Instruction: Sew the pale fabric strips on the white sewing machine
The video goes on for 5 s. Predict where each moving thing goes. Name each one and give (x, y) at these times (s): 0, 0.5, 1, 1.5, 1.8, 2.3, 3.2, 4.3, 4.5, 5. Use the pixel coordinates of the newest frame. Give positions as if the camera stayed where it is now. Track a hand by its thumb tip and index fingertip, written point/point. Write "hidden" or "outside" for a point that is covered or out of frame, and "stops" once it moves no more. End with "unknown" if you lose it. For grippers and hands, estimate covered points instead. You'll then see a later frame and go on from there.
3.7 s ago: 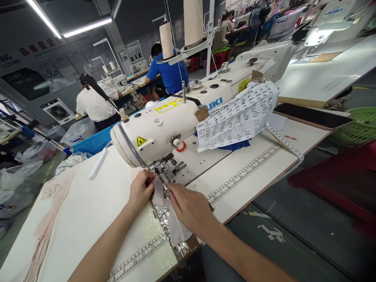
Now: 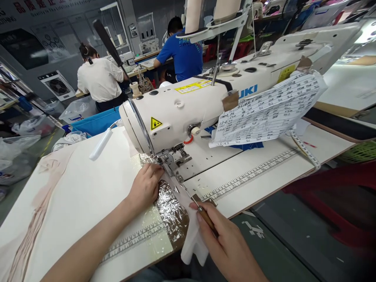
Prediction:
wooden-handled awl: (203, 213) (194, 202) (189, 197) (184, 193) (183, 199) (187, 229) (173, 178) (170, 175) stops
pale pink fabric strip: (189, 219) (184, 215) (181, 214) (174, 210) (170, 211) (164, 214) (163, 194) (161, 192) stops
left hand: (155, 176)/(165, 171) (154, 174)/(164, 170) (156, 177)/(165, 173) (156, 176)/(163, 168) (157, 177)/(162, 169) (156, 166)/(157, 169) stops
right hand: (200, 214)/(190, 208) (193, 202)/(182, 195) (188, 195)/(179, 189) (185, 193)/(176, 187) (178, 199)/(172, 194) (196, 234)/(181, 234) (177, 183)/(173, 177) stops

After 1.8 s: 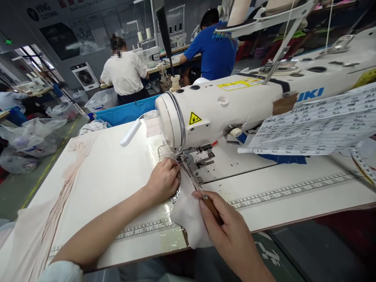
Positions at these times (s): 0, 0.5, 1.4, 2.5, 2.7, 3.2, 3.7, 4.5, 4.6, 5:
wooden-handled awl: (206, 201) (211, 232) (193, 178) (190, 175) (189, 175) (189, 176) (191, 179) (229, 243) (229, 241) (222, 227)
pale pink fabric strip: (188, 210) (183, 211) (181, 192) (179, 190) (178, 190) (178, 190) (180, 193) (200, 221) (200, 220) (201, 218)
left hand: (176, 174)/(182, 167) (176, 163)/(176, 166) (177, 163)/(178, 166) (178, 163)/(177, 166) (178, 164)/(177, 166) (178, 163)/(175, 165) (176, 164)/(182, 169) (176, 182)/(187, 171) (178, 183)/(187, 170) (180, 183)/(187, 170)
right hand: (201, 200)/(193, 194) (220, 239)/(204, 234) (198, 184)/(193, 177) (197, 186)/(191, 179) (196, 186)/(190, 178) (196, 186)/(191, 178) (202, 192)/(197, 179) (250, 255)/(226, 236) (249, 254)/(225, 235) (244, 244)/(221, 226)

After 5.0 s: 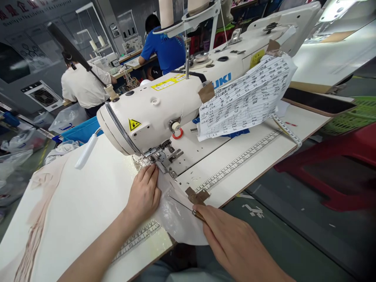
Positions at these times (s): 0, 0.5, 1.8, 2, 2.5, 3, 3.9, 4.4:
wooden-handled awl: (196, 213) (189, 202) (176, 197) (177, 200) (205, 188) (207, 188) (205, 188) (167, 183)
pale pink fabric strip: (178, 211) (177, 207) (162, 193) (165, 193) (171, 189) (171, 187) (169, 183) (132, 157)
left hand: (156, 184)/(160, 169) (158, 187)/(161, 169) (147, 178)/(155, 166) (158, 184)/(161, 171) (167, 189)/(163, 174) (162, 191)/(163, 174) (162, 186)/(161, 171) (156, 180)/(157, 168)
right hand: (214, 221)/(194, 212) (204, 208)/(186, 200) (186, 200)/(185, 209) (187, 204)/(186, 213) (203, 189)/(204, 198) (204, 189)/(204, 199) (201, 191)/(200, 195) (175, 191)/(166, 184)

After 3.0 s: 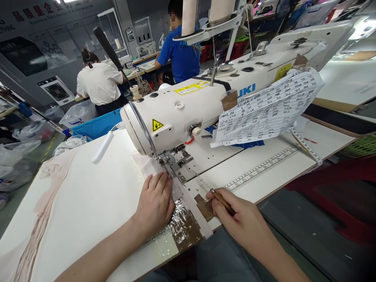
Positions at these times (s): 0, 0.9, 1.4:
wooden-handled awl: (218, 197) (216, 197) (177, 187)
pale pink fabric strip: (179, 192) (177, 188) (143, 157)
left hand: (170, 194)/(172, 178) (170, 190)/(170, 175) (164, 183)/(166, 171)
right hand: (215, 198)/(215, 208) (212, 199)/(210, 203) (186, 196)/(176, 188)

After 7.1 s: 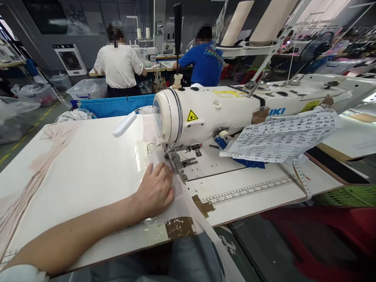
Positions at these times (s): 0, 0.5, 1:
pale pink fabric strip: (188, 205) (196, 214) (200, 225)

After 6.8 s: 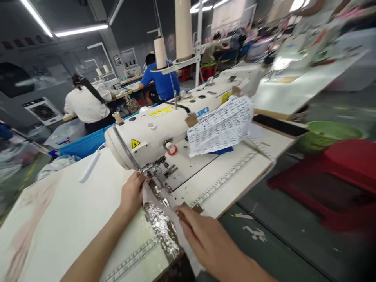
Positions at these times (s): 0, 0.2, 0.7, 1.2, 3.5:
wooden-handled awl: (178, 211) (172, 197) (159, 187) (159, 187) hidden
pale pink fabric strip: (173, 219) (168, 214) (162, 209) (160, 209) (178, 222)
left hand: (146, 180)/(147, 181) (146, 180)/(148, 182) (145, 180)/(147, 181) (144, 181)/(145, 181) (146, 194)/(152, 183)
right hand: (185, 221)/(173, 214) (175, 203)/(169, 195) (164, 195)/(160, 190) (165, 198)/(160, 191) unknown

